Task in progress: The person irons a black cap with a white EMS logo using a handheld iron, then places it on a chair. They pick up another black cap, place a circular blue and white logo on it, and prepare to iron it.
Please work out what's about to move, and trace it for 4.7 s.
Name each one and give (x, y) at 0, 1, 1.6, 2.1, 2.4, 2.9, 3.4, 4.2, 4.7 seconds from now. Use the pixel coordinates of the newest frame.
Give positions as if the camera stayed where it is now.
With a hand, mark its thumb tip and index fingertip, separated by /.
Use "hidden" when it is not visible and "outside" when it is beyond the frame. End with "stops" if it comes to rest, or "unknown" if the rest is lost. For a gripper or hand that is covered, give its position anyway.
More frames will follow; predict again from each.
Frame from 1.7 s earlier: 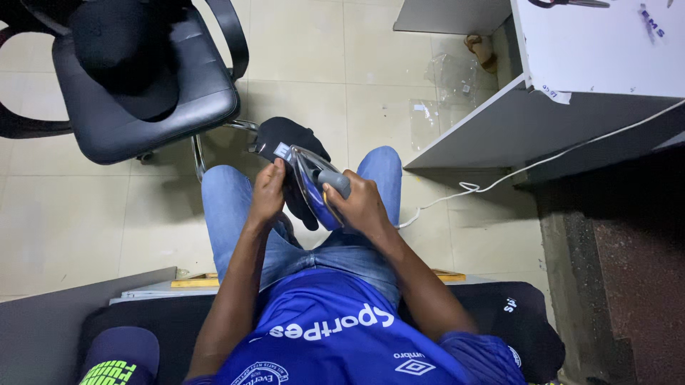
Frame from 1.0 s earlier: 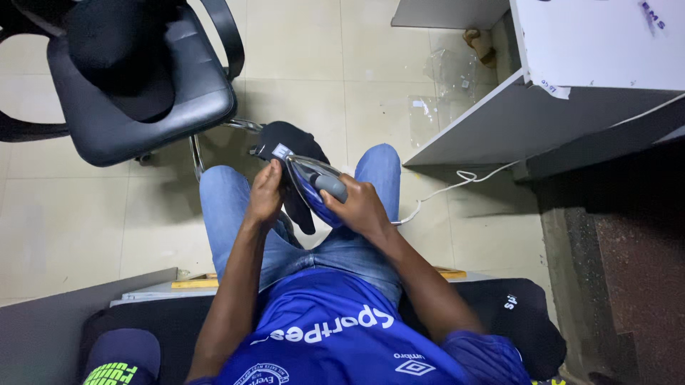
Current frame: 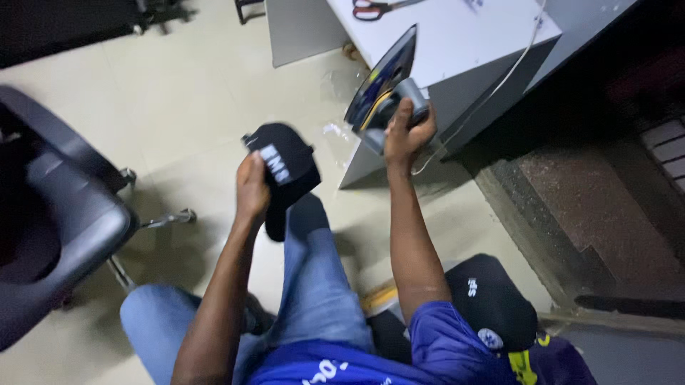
black cap with white EMS logo: (286, 171) (320, 106) (225, 185) (195, 235) (192, 242) (203, 267) (191, 254) (194, 255) (202, 263)
blue and grey clothes iron: (387, 96) (426, 19) (417, 40) stops
left hand: (261, 151)/(277, 152) (287, 87)/(309, 89) (217, 210)/(238, 216) (193, 254)/(215, 258) (188, 259)/(214, 264) (179, 267)/(207, 264) (186, 264)/(212, 269) (179, 268)/(204, 271) (186, 259)/(199, 247)
right hand: (405, 99)/(400, 114) (436, 50)/(458, 48) (233, 209)/(242, 216) (197, 266)/(207, 269) (191, 276)/(203, 277) (209, 267)/(218, 265) (203, 264)/(215, 269) (203, 276)/(217, 280) (216, 274)/(215, 272)

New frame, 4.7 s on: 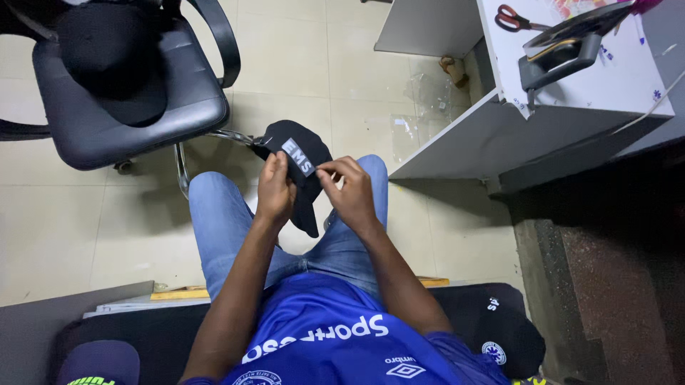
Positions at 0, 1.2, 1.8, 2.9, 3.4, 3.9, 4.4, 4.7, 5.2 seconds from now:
black cap with white EMS logo: (300, 163) (304, 152) (304, 159) (304, 162) (304, 161) (307, 167) (307, 175) stops
left hand: (281, 157)/(293, 153) (289, 160)/(302, 158) (289, 159)/(303, 158) (290, 164)/(301, 174) (284, 162)/(299, 176) (281, 155)/(298, 159) (279, 156)/(292, 161) (285, 175)/(284, 164) (289, 170)/(299, 166)
right hand: (319, 170)/(318, 168) (314, 165)/(319, 167) (326, 154)/(333, 158) (312, 168)/(317, 173) (312, 169)/(318, 174) (362, 154)/(351, 173) (388, 214)/(390, 223) (342, 189)/(335, 181) (307, 188)/(308, 182)

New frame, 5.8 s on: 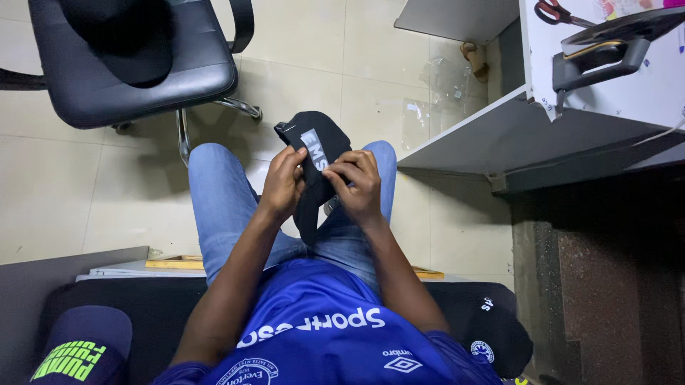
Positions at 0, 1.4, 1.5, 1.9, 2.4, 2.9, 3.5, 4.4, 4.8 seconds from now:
black cap with white EMS logo: (317, 158) (331, 153) (331, 154) (329, 161) (332, 159) (334, 153) (327, 135) (312, 131) (307, 140)
blue and grey clothes iron: (606, 51) (606, 51) (606, 51) (606, 51) (606, 51) (606, 51) (605, 50) (347, 186) (342, 183)
left hand: (306, 152)/(315, 154) (317, 162)/(324, 167) (318, 160)/(323, 166) (321, 161)/(328, 164) (324, 161)/(330, 167) (319, 148)/(324, 143) (316, 131)/(322, 133) (308, 152)/(315, 155) (302, 146)/(320, 151)
right hand: (322, 169)/(327, 169) (320, 188)/(326, 181) (323, 186)/(329, 176) (322, 178)/(324, 152) (326, 182)/(332, 150) (559, 106)/(595, 109) (626, 63)/(617, 73) (355, 180)/(369, 181) (350, 179)/(363, 183)

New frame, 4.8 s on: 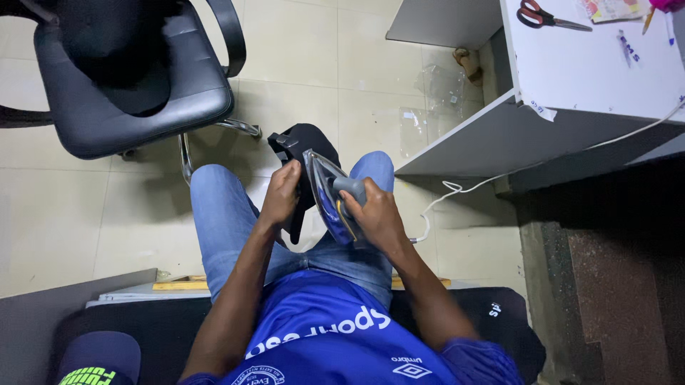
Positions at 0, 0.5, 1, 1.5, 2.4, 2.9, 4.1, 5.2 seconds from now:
left hand: (296, 164)/(314, 168) (286, 162)/(304, 179) (290, 160)/(302, 173) (292, 158)/(308, 165) (294, 159)/(304, 173) (298, 162)/(304, 173) (303, 162)/(298, 156) (297, 167)/(303, 171)

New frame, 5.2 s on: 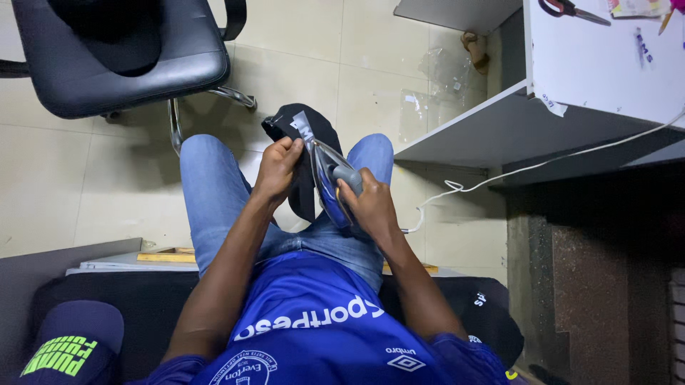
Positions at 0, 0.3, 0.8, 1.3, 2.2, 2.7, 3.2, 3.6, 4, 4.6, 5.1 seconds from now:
black cap with white EMS logo: (303, 144) (304, 144) (303, 141) (305, 139) (291, 130) (295, 136) (294, 136) (297, 135) (301, 133) (295, 130) (299, 128)
blue and grey clothes iron: (336, 184) (336, 182) (332, 179) (336, 183) (319, 180) (326, 179) (326, 182) (327, 179) (328, 177) (323, 172) (321, 173)
left hand: (297, 146)/(303, 151) (300, 141)/(307, 150) (297, 138)/(300, 153) (298, 129)/(305, 145) (278, 121)/(282, 128) (297, 141)/(297, 128) (296, 142)/(297, 132) (286, 139)/(294, 155) (290, 134)/(301, 152) (264, 132)/(285, 142) (276, 129)/(291, 145)
right hand: (340, 182)/(356, 184) (342, 182)/(355, 183) (334, 184)/(350, 181) (339, 179)/(354, 183) (328, 179)/(345, 183) (334, 178)/(351, 182) (329, 183)/(348, 184) (332, 180)/(349, 182) (331, 180)/(348, 180) stops

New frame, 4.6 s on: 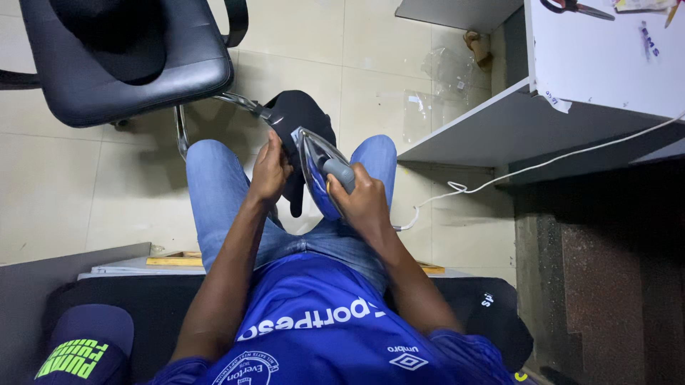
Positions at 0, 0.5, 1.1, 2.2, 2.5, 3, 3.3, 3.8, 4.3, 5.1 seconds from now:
black cap with white EMS logo: (298, 133) (301, 130) (301, 131) (395, 78) (415, 71) (395, 78) (382, 91) (303, 111) (290, 126) (298, 132)
blue and grey clothes iron: (324, 173) (322, 174) (321, 172) (550, 66) (630, 37) (622, 45) (631, 48) stops
left hand: (266, 135)/(288, 144) (278, 132)/(293, 147) (281, 129)/(296, 141) (375, 48)/(391, 57) (398, 40)/(415, 50) (371, 50)/(390, 58) (368, 80)/(382, 94) (308, 123)/(321, 138) (303, 133)/(314, 155) (290, 142)/(295, 138)
right hand: (331, 179)/(347, 181) (331, 179)/(347, 177) (323, 175)/(339, 173) (559, 81)/(550, 91) (635, 52)/(643, 59) (619, 61)/(638, 77) (489, 89)/(490, 80) (330, 69)/(328, 87) (309, 79)/(316, 97) (342, 77)/(322, 88)

